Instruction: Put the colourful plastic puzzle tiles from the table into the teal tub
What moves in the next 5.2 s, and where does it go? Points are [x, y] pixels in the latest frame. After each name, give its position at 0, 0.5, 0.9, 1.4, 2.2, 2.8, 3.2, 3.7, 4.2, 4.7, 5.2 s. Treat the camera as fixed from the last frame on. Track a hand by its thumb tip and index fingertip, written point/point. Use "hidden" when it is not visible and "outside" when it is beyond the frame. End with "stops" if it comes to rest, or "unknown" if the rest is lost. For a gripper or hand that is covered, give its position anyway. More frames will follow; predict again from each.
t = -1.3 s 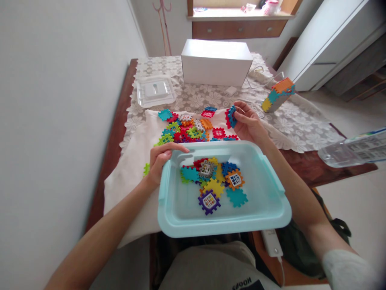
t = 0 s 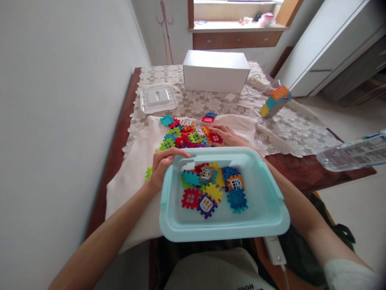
orange and red puzzle tiles: [213, 136] [216, 139] [221, 137] [225, 134] [225, 135] [226, 128] [229, 123] [242, 120] [225, 206] stops
grey window tile bunch: hidden hidden hidden hidden hidden hidden hidden hidden [203, 135] [212, 143] [214, 142]
right hand: [212, 144]/[205, 129] [212, 144]/[204, 134] [217, 139]/[210, 134] [224, 138]/[214, 133] [224, 136]/[214, 129] [223, 129]/[223, 119] [227, 124]/[227, 113] [238, 119]/[236, 112] [212, 138]/[206, 130] [210, 150]/[202, 141] [212, 148]/[207, 139]

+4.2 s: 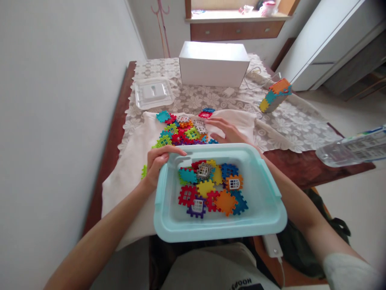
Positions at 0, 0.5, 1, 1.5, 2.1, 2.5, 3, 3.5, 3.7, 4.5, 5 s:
grey window tile bunch: [201, 131] [210, 140] [213, 139] [210, 141] [211, 140] [212, 139] [213, 141] [213, 139] stops
right hand: [211, 135]/[204, 126] [208, 147]/[200, 138] [210, 145]/[205, 136] [209, 149]/[200, 140] [210, 148]/[201, 142] [209, 147]/[201, 141] [211, 147]/[202, 141] [209, 147]/[203, 140] [209, 147]/[203, 140] [212, 146]/[208, 142] [213, 149]/[204, 141]

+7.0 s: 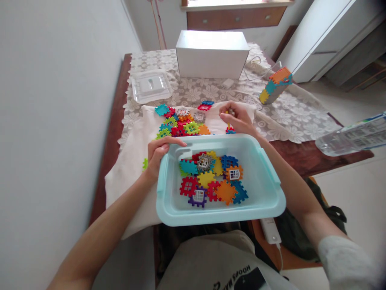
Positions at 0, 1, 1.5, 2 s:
grey window tile bunch: [231, 113] [222, 170] stops
blue frame tile with red piece: [230, 130] [230, 130] [232, 130] [231, 119]
right hand: [217, 117]/[219, 117] [226, 132]/[228, 125] [228, 136]/[227, 134] [223, 119]/[231, 111]

